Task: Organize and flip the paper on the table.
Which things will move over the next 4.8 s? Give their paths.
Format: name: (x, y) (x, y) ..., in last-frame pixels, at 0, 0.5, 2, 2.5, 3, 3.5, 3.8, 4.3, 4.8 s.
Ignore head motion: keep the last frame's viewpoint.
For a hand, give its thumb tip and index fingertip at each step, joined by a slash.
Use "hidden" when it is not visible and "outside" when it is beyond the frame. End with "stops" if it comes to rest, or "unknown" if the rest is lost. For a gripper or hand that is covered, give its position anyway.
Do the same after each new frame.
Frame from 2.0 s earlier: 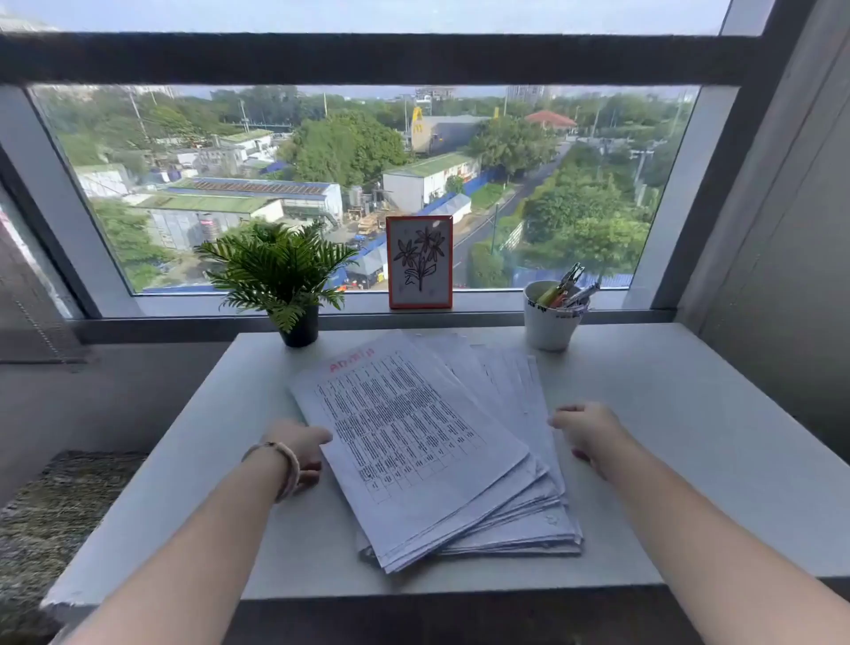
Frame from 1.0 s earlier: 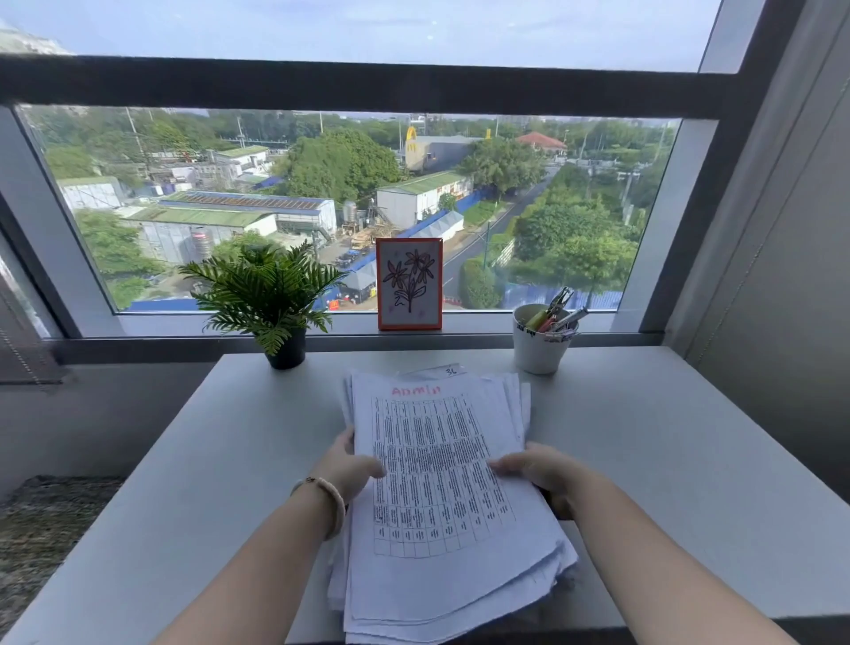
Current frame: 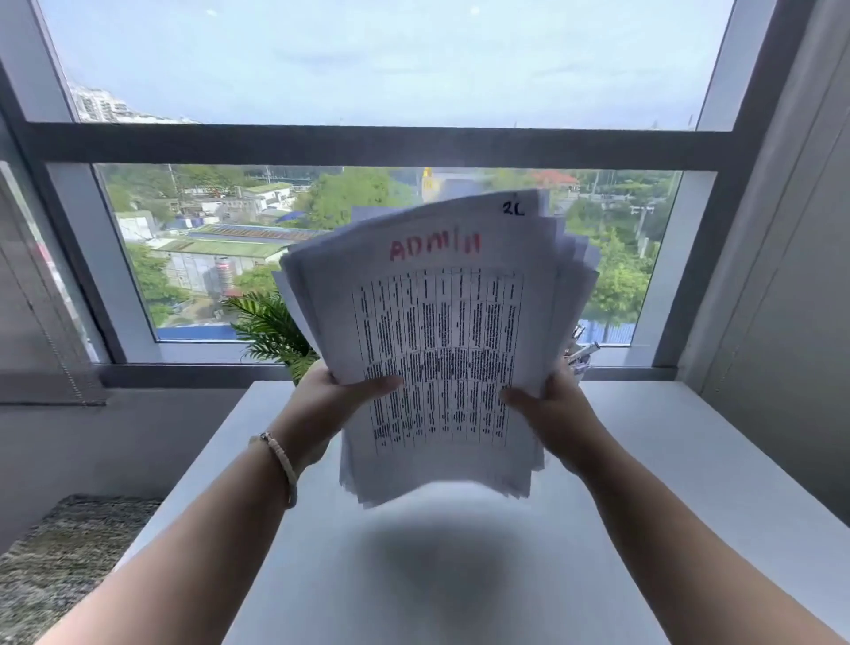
stack of printed papers: (438, 352) (449, 385) (434, 404) (443, 404) (436, 406) (421, 405) (424, 469) (467, 539) (444, 452)
printed sheet marked ADMIN in red: (438, 352) (442, 385) (434, 404) (446, 404) (436, 406) (421, 405) (424, 466) (467, 533) (444, 452)
left hand: (396, 386)/(393, 357) (414, 369)/(415, 349) (403, 489)/(390, 470) (414, 486)/(396, 465) (398, 406)/(386, 391) (390, 421)/(387, 426) (421, 477)/(417, 491) (368, 500)/(382, 518) (351, 470)/(355, 435)
right hand: (497, 391)/(509, 357) (499, 388)/(508, 373) (489, 476)/(485, 457) (477, 485)/(482, 466) (483, 420)/(486, 399) (579, 400)/(520, 411) (483, 495)/(467, 485) (558, 546)/(551, 543) (541, 460)/(543, 434)

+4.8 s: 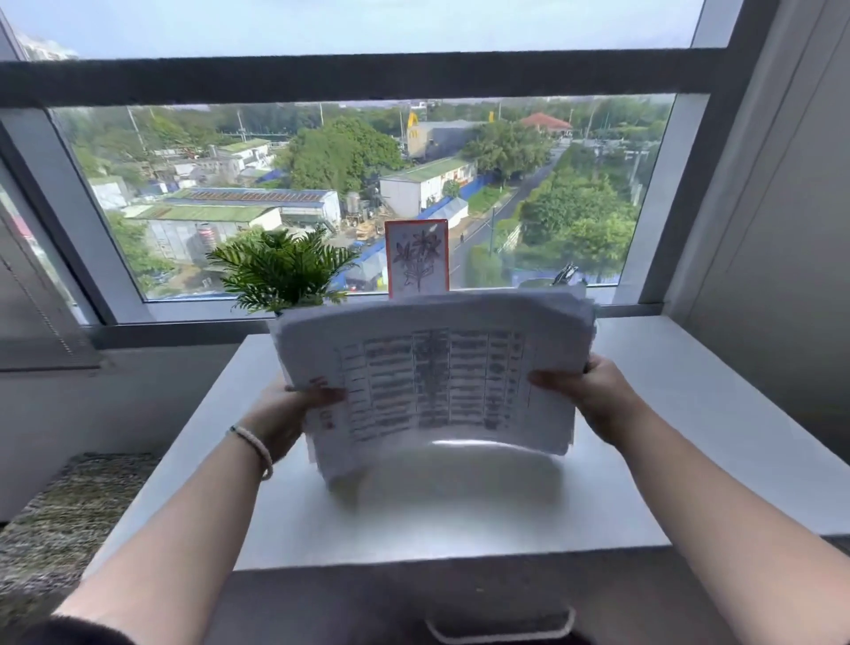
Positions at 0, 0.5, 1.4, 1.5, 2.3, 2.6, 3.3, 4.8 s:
stack of printed papers: (436, 383) (438, 386) (445, 387) (447, 388) (439, 393) (417, 380) (468, 443) (437, 358)
printed sheet marked ADMIN in red: (436, 383) (438, 386) (445, 387) (447, 388) (439, 393) (417, 376) (468, 439) (437, 358)
left hand: (347, 403)/(350, 374) (368, 421)/(354, 399) (315, 290)/(310, 304) (330, 306)/(336, 317) (374, 428)/(363, 416) (379, 432)/(380, 434) (423, 463)/(443, 483) (419, 427)/(417, 425)
right hand: (528, 385)/(531, 362) (527, 408)/(526, 385) (542, 409)/(527, 385) (540, 409)/(527, 388) (526, 422)/(529, 405) (552, 360)/(565, 390) (512, 456)/(507, 469) (517, 382)/(509, 381)

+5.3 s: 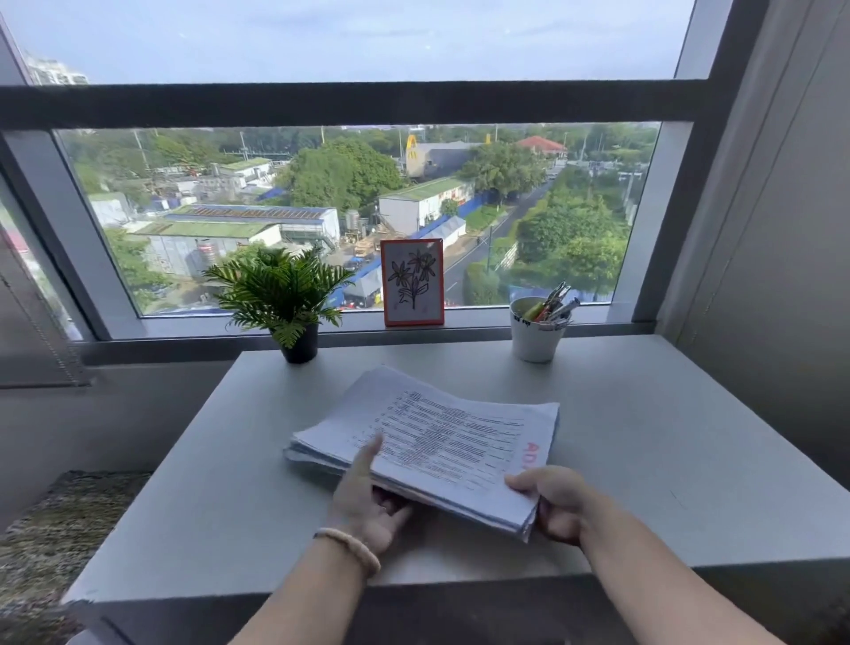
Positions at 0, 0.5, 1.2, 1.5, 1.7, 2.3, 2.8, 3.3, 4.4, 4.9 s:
stack of printed papers: (432, 448) (444, 411) (435, 416) (436, 414) (438, 410) (442, 403) (428, 425) (442, 440) (432, 470) (436, 344)
printed sheet marked ADMIN in red: (432, 443) (444, 411) (435, 416) (436, 414) (438, 410) (442, 403) (428, 425) (442, 437) (432, 466) (436, 344)
left hand: (395, 437)/(412, 457) (351, 411)/(348, 412) (351, 440)/(348, 405) (353, 441)/(345, 411) (351, 440)/(341, 414) (357, 468)/(350, 467) (339, 472)/(342, 461) (358, 507)/(365, 509) (381, 429)/(379, 439) (392, 320)/(387, 301)
right hand: (507, 490)/(490, 472) (549, 437)/(535, 414) (527, 451)/(517, 417) (524, 454)/(523, 429) (526, 451)/(523, 425) (527, 464)/(524, 446) (529, 471)/(515, 447) (568, 410)/(529, 429) (503, 503)/(472, 472) (494, 353)/(484, 344)

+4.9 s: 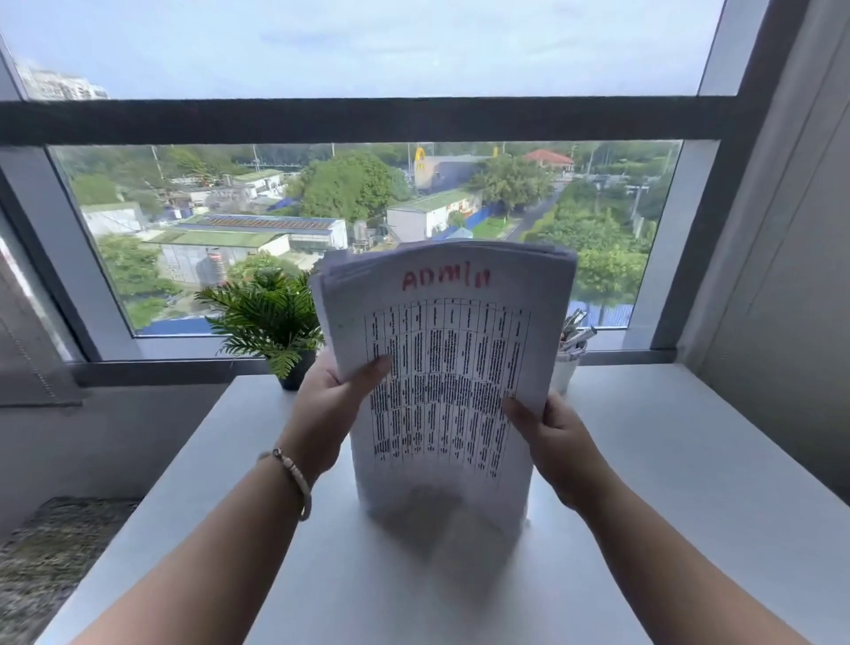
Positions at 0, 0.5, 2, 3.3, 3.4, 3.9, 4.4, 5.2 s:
stack of printed papers: (441, 386) (444, 465) (443, 490) stops
printed sheet marked ADMIN in red: (441, 386) (444, 462) (444, 485) stops
green-handled hole puncher: (572, 324) (572, 324) (572, 324) (527, 445) (521, 454) (491, 480) (488, 480) (505, 462)
left hand: (392, 361)/(387, 337) (398, 420)/(387, 425) (384, 460)/(376, 429) (394, 493)/(372, 458) (391, 496)/(372, 462) (396, 488)/(375, 440) (404, 485)/(388, 436) (397, 447)/(398, 440)
right hand: (506, 396)/(495, 386) (493, 438)/(490, 431) (570, 327)/(563, 319) (492, 448)/(516, 460) (485, 457)/(505, 463) (457, 485)/(486, 488) (460, 493)/(502, 467) (466, 471)/(488, 478)

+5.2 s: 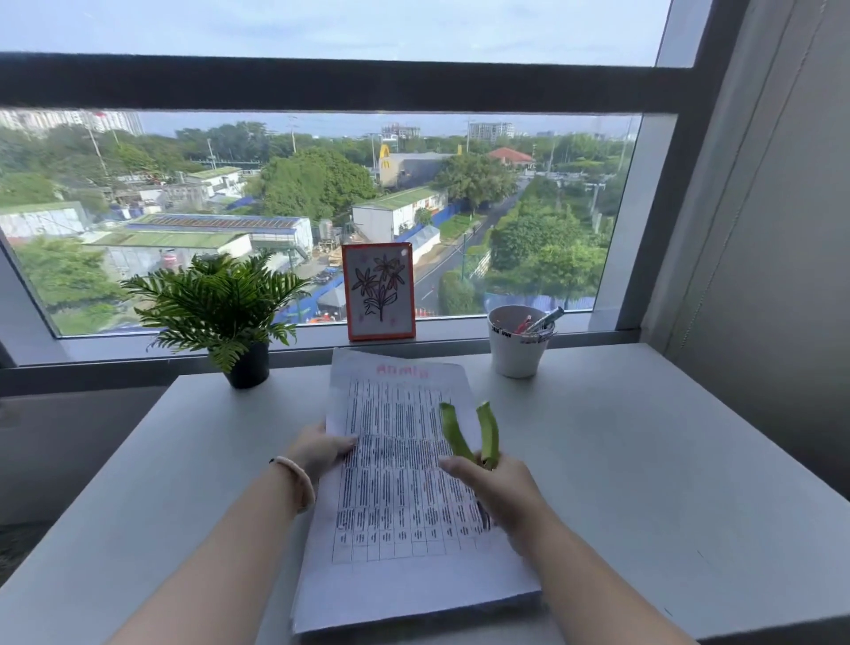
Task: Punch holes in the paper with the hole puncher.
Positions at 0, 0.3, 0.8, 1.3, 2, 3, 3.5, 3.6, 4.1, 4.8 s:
printed sheet marked ADMIN in red: (412, 476) (427, 467) (430, 495) (468, 526) (546, 541) (596, 560) (611, 569) (610, 571) (609, 580) (629, 578)
green-handled hole puncher: (474, 450) (497, 387) (498, 420) (541, 352) (507, 335) (546, 355) (552, 376) (552, 380) (556, 391) (598, 385)
left hand: (358, 442)/(360, 435) (364, 435)/(370, 418) (354, 410)/(360, 411) (399, 431)/(404, 431) (490, 438)/(496, 443) (530, 436)/(525, 428) (531, 429)/(529, 430) (532, 432)/(530, 433) (545, 434)/(536, 441) (534, 436)/(532, 433)
right hand: (432, 462)/(457, 469) (459, 399)/(466, 397) (463, 441)/(476, 435) (574, 324)/(516, 329) (498, 275)/(485, 298) (537, 301)/(533, 330) (530, 331)/(536, 354) (530, 334)/(535, 356) (538, 350)/(543, 363) (573, 346)/(579, 372)

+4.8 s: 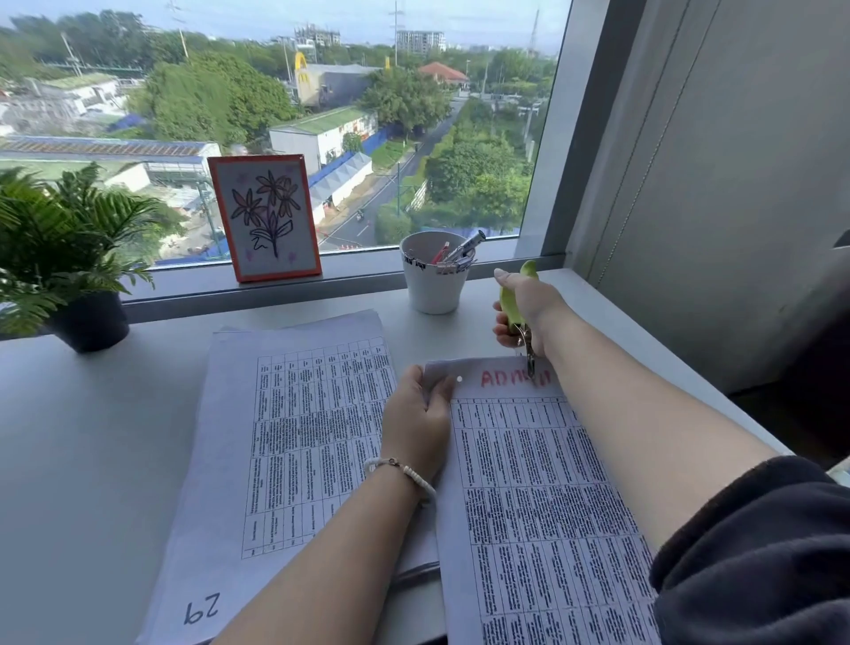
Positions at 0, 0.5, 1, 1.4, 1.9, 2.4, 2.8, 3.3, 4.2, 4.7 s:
printed sheet marked ADMIN in red: (545, 512) (546, 515) (522, 522) (524, 523) (537, 521) (527, 522) (520, 530) (510, 534) (503, 551) (487, 554)
green-handled hole puncher: (519, 317) (516, 319) (487, 327) (485, 332) (478, 330) (503, 322) (529, 319) (518, 328) (512, 336) (536, 308)
left hand: (450, 378)/(447, 376) (477, 366)/(449, 336) (489, 375)/(466, 382) (489, 383)/(466, 395) (487, 381)/(469, 398) (485, 387)/(473, 386) (479, 389)/(468, 388) (512, 367)/(491, 388) (515, 386)/(483, 403) (512, 388)/(487, 400)
right hand: (492, 274)/(499, 303) (492, 274)/(496, 302) (458, 287)/(465, 306) (452, 298)/(463, 318) (441, 290)/(450, 315) (464, 281)/(472, 309) (493, 277)/(504, 298) (486, 284)/(497, 298) (477, 304)/(488, 318) (504, 269)/(504, 290)

